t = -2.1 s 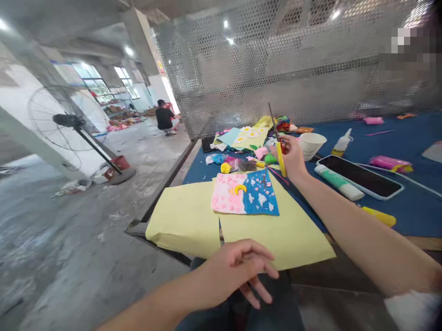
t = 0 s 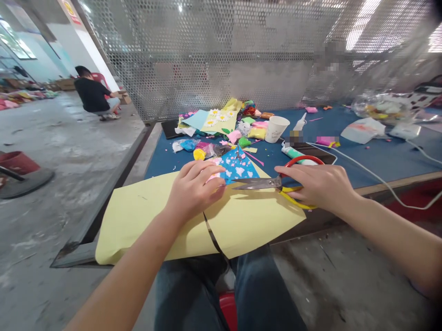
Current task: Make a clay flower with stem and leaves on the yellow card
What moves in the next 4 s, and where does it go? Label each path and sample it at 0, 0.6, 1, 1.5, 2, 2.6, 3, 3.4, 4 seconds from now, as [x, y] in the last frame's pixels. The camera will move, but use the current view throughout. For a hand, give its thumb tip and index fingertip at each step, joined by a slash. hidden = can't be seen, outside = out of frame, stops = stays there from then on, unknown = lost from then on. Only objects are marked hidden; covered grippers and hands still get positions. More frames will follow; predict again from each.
scissors with red and yellow handles: [281, 183] [280, 183] [280, 183] [279, 183] [284, 175] [295, 174] [292, 168] [283, 166] [266, 160]
pink and blue clay moon picture: [229, 168] [229, 168] [228, 167] [228, 168] [227, 170] [228, 172] [219, 171] [218, 171] [219, 181]
left hand: [223, 184]/[222, 185] [222, 185]/[220, 187] [222, 185]/[220, 187] [222, 186]/[221, 187] [224, 188]/[222, 188] [231, 193]/[232, 190] [243, 189]/[244, 188] [241, 187]/[239, 188] [233, 206]/[229, 207]
right hand: [288, 183]/[275, 171] [289, 179]/[276, 172] [288, 180]/[275, 173] [286, 181]/[275, 174] [291, 177]/[283, 166] [288, 188]/[293, 164] [293, 175]/[291, 154] [287, 174]/[285, 154] [268, 166]/[268, 154]

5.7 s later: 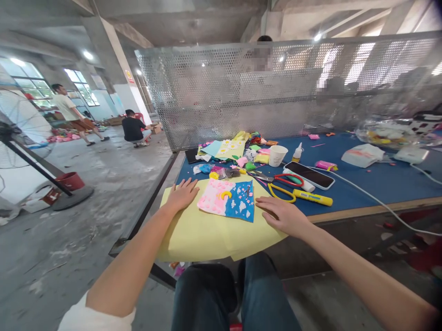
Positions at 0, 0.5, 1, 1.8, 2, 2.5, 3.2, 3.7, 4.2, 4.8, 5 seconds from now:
pink and blue clay moon picture: [228, 198] [228, 198] [228, 198] [228, 198] [228, 198] [228, 198] [227, 194] [222, 185] [225, 181] [229, 182] [231, 181]
right hand: [264, 213]/[254, 206] [264, 211]/[253, 206] [263, 211]/[253, 206] [264, 211]/[254, 207] [264, 212]/[254, 207] [262, 211]/[254, 194] [247, 179]/[244, 173] [234, 164]/[233, 164] [236, 163]/[235, 162] stops

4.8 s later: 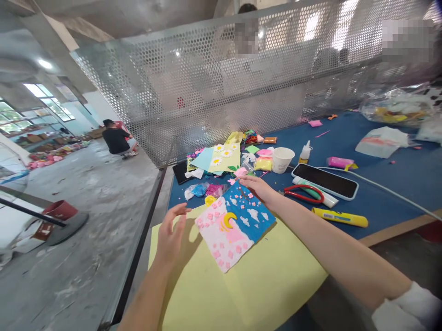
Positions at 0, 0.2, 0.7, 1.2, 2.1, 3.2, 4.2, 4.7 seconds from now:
pink and blue clay moon picture: [233, 222] [234, 227] [233, 240] [223, 206] [220, 198] [252, 207] [236, 199] [230, 152]
left hand: [184, 213]/[185, 206] [199, 203]/[198, 196] [225, 209]/[233, 215] [208, 186]/[218, 195] [206, 193]/[211, 183] [213, 214]/[216, 190] [217, 192]/[222, 189] [217, 155]/[222, 155]
right hand: [238, 182]/[235, 180] [237, 181]/[233, 179] [232, 187]/[230, 187] [264, 159]/[259, 157] [253, 169]/[252, 166] [266, 163]/[249, 171] [246, 172]/[234, 177] [269, 164]/[268, 162]

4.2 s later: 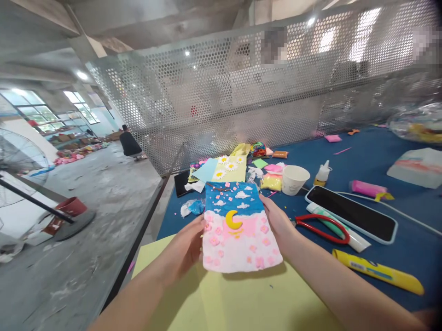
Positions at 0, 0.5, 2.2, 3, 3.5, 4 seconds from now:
pink and blue clay moon picture: [238, 225] [236, 167] [263, 165] stops
left hand: [215, 219]/[222, 213] [219, 171]/[225, 171] outside/[153, 312] [184, 201]/[180, 190] [182, 184]/[178, 181] [186, 179]/[182, 176]
right hand: [252, 195]/[237, 199] [279, 188]/[278, 184] [233, 255]/[223, 264] [255, 292]/[235, 278] [243, 277]/[232, 279] [242, 275]/[232, 280]

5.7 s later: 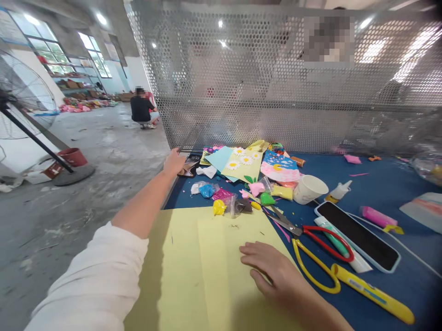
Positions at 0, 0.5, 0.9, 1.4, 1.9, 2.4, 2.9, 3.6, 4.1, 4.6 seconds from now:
left hand: [184, 157]/[180, 150] [206, 269]/[216, 254] [212, 275]/[221, 258] [212, 276]/[222, 261] [210, 273]/[219, 259] [211, 271]/[220, 259] [211, 272]/[220, 259] [211, 273]/[220, 258] stops
right hand: [255, 269]/[241, 262] [256, 275]/[244, 274] [259, 269]/[245, 264] [253, 263]/[247, 267] [259, 256]/[247, 253] [256, 259]/[250, 259] [257, 262]/[249, 253] [249, 261]/[242, 248] [251, 253]/[245, 250] [248, 256]/[240, 243]

